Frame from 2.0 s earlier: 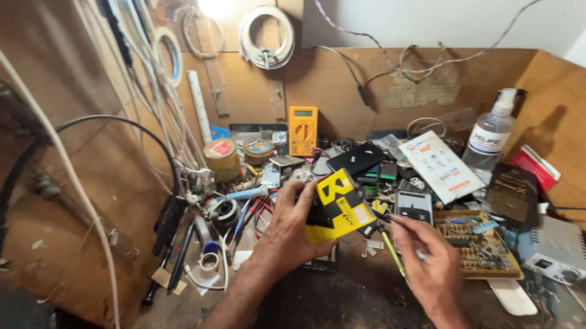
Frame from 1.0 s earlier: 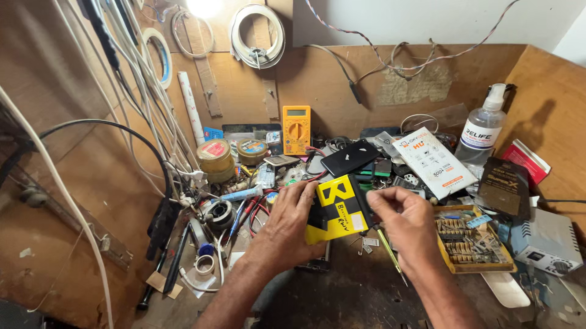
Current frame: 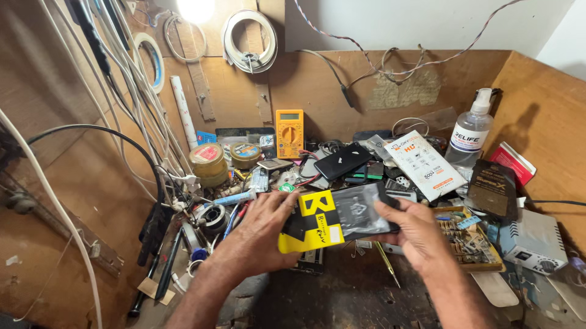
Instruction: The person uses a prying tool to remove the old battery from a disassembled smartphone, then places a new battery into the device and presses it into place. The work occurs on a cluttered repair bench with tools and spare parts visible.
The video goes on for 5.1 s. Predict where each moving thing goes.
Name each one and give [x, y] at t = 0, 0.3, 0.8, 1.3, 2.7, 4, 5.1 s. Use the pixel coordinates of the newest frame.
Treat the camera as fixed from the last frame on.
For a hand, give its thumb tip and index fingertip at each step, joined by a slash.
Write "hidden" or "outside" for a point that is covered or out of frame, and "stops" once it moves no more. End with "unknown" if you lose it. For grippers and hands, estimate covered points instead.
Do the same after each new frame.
yellow and black battery box: [309, 222] [310, 222] [298, 212] [289, 174] [262, 177] stops
black packaging tray: [355, 211] [370, 213] [381, 216] [382, 224] [356, 225] [354, 238] [307, 183]
clear plastic bag: [358, 210] [366, 211] [385, 212] [386, 220] [356, 217] [352, 226] [404, 207]
black phone battery: [357, 211] [363, 212] [381, 213] [382, 221] [355, 222] [353, 231] [397, 207]
left hand: [293, 259]/[292, 191] [292, 258]/[291, 191] [282, 244]/[279, 186] [288, 195]/[273, 166] [337, 227]/[334, 223] [336, 233]/[337, 227] [284, 180]/[287, 179]
right hand: [377, 205]/[372, 204] [394, 203]/[389, 203] [415, 203]/[411, 204] [416, 207]/[413, 210] [368, 218]/[377, 203] [362, 221]/[370, 204] [419, 205]/[427, 199]

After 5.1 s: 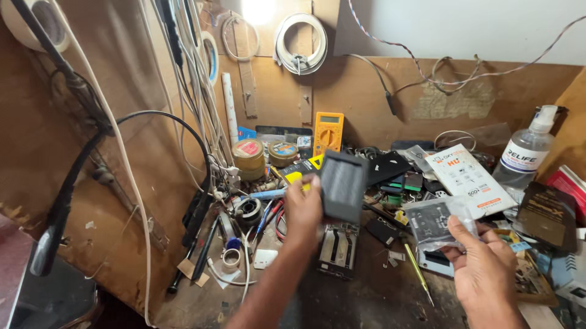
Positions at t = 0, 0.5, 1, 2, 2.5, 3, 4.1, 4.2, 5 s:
black packaging tray: [342, 187] [315, 172] [330, 179] stops
clear plastic bag: [440, 224] [409, 238] [395, 237] [368, 232] [368, 233] [365, 233] [360, 236] [361, 236] [365, 239]
black phone battery: [431, 223] [403, 238] [389, 238] [364, 233] [364, 235] [361, 236] [355, 237] stops
left hand: [316, 182]/[319, 181] [297, 169]/[288, 154] [339, 201]/[337, 189] [346, 230]/[345, 229] [345, 232]/[343, 231] [343, 231]/[341, 230] [336, 229]/[337, 227] stops
right hand: [456, 223]/[466, 219] [426, 232]/[425, 227] [416, 230]/[410, 227] [396, 237]/[397, 234] [399, 232]/[402, 232] [391, 230]/[396, 229] [386, 236]/[386, 229] [391, 234]/[391, 235] [389, 246]/[384, 245]

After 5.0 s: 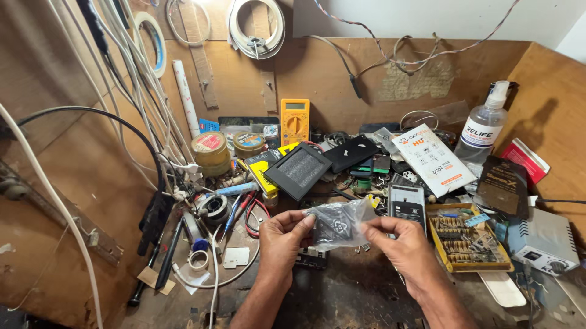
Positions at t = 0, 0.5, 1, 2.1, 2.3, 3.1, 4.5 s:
clear plastic bag: [340, 225] [342, 227] [335, 217] [370, 202] [364, 205] [332, 161] [332, 161]
black phone battery: [332, 226] [338, 227] [362, 217] [415, 199] [407, 204] [370, 223] [328, 231]
left hand: [312, 217]/[313, 215] [313, 215]/[316, 215] [301, 207]/[305, 209] [342, 205]/[339, 193] [343, 203]/[342, 194] [350, 216]/[348, 205] [308, 236]/[310, 218]
right hand: [363, 229]/[359, 228] [357, 234]/[354, 230] [379, 224]/[379, 224] [427, 208]/[427, 208] [423, 209]/[423, 209] [391, 214]/[385, 221] [348, 233]/[343, 227]

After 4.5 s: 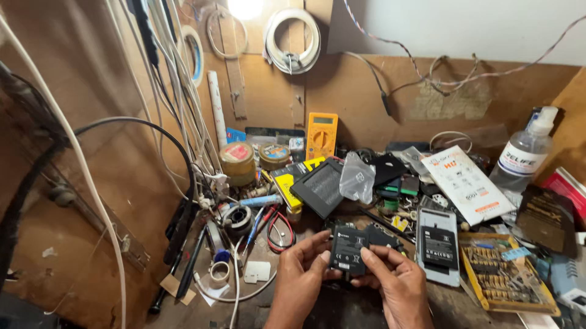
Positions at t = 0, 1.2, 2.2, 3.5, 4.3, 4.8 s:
black phone battery: [348, 250] [349, 251] [351, 250] [381, 242] [394, 238] [353, 248]
disassembled smartphone with exposed circuit board: [335, 260] [335, 260] [335, 260] [344, 248] stops
left hand: [327, 254]/[330, 235] [333, 260]/[335, 240] [319, 257]/[317, 238] [354, 267]/[320, 239] [345, 249]/[343, 233] [332, 238]/[341, 233]
right hand: [369, 254]/[363, 248] [366, 255]/[362, 246] [370, 253]/[365, 250] [396, 249]/[399, 243] [401, 249]/[413, 229] [367, 254]/[373, 233]

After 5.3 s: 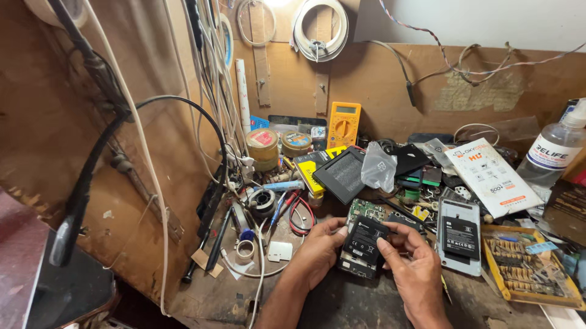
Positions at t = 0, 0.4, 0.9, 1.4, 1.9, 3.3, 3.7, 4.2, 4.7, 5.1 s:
black phone battery: [364, 240] [364, 245] [361, 248] [360, 249] [360, 251] [365, 253] [363, 257] [360, 260] [367, 260] [368, 259]
left hand: [348, 228]/[357, 224] [347, 227]/[358, 223] [350, 233]/[356, 226] [351, 237]/[355, 227] [358, 249]/[355, 229] [358, 237]/[356, 221] [359, 239]/[356, 217] [361, 242]/[358, 220] [359, 236]/[359, 222] [361, 236]/[361, 225]
right hand: [380, 242]/[383, 226] [381, 246]/[382, 229] [374, 248]/[381, 227] [382, 244]/[385, 233] [383, 243]/[384, 233] [379, 243]/[388, 220] [374, 246]/[375, 225] [368, 255]/[367, 227] [383, 233]/[385, 226] [373, 228]/[384, 218]

